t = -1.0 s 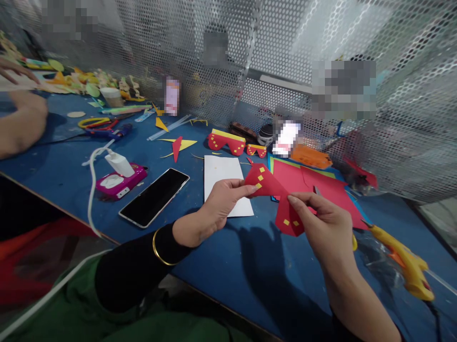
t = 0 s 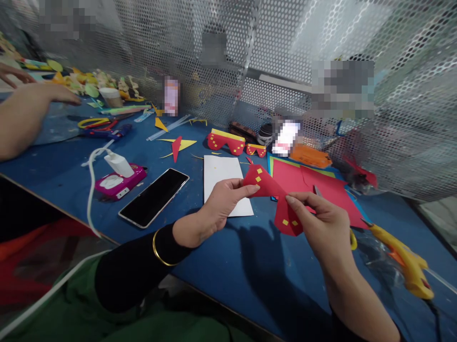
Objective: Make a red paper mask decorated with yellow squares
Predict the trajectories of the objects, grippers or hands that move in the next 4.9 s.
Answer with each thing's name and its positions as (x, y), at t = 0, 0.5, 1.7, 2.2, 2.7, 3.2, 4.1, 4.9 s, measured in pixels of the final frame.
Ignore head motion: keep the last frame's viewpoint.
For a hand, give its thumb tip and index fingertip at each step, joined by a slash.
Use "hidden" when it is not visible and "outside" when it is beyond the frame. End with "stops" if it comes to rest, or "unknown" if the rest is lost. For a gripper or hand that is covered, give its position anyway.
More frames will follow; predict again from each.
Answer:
red paper mask with yellow squares: (276, 192) (272, 194) (235, 145) (224, 144) (224, 145) (227, 145) (228, 141) (230, 140)
left hand: (262, 186)/(259, 187) (260, 180)/(255, 185) (229, 139)/(233, 139) (221, 144)/(225, 142) (221, 140)/(224, 136) (226, 145)/(226, 141) (227, 142)/(228, 134) unknown
right hand: (288, 197)/(285, 199) (285, 199)/(282, 201) (281, 216)/(280, 206) (272, 219)/(269, 211) (270, 220)/(266, 214) (270, 221)/(264, 217) (268, 221)/(261, 220) (268, 219)/(262, 219)

